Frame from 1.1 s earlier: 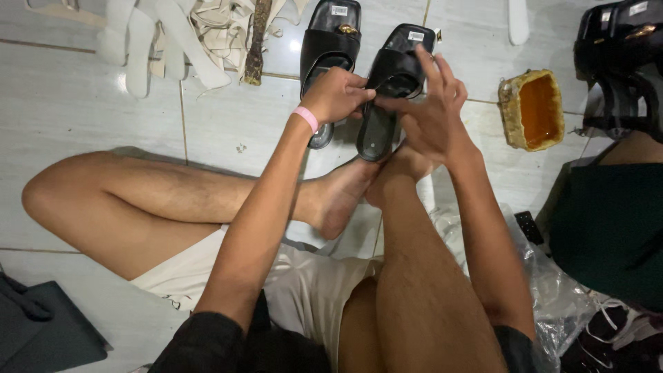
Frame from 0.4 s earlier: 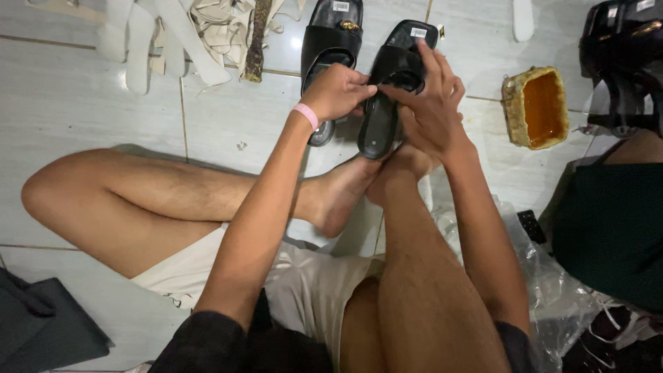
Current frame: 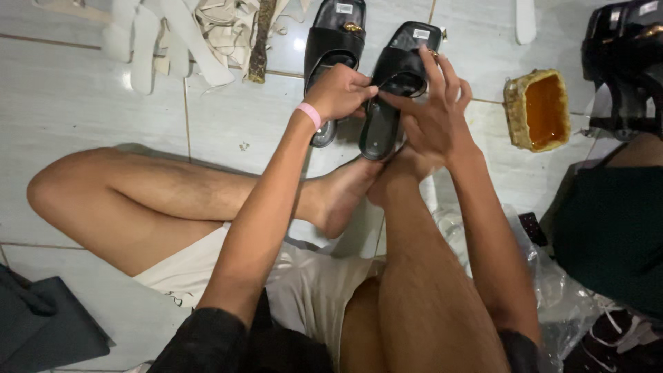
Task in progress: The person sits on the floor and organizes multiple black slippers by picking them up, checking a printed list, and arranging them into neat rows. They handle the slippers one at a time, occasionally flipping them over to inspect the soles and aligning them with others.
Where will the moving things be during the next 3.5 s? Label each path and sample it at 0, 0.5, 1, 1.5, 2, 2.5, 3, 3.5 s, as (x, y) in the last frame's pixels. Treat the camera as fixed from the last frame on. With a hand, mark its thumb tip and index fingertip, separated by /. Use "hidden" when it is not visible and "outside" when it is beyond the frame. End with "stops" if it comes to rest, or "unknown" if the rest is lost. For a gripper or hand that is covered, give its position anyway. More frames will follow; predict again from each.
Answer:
left hand: (376, 91)/(374, 90) (376, 91)/(373, 90) (377, 91)/(374, 87) (378, 91)/(374, 88) (379, 91)/(371, 98) (381, 170)/(349, 118) (389, 148)/(363, 105) (390, 148)/(370, 99)
right hand: (410, 117)/(389, 102) (405, 112)/(388, 100) (409, 125)/(386, 107) (406, 132)/(383, 115) (404, 144)/(380, 126) (552, 133)/(547, 113) (560, 138)/(547, 120) (590, 165)/(586, 146)

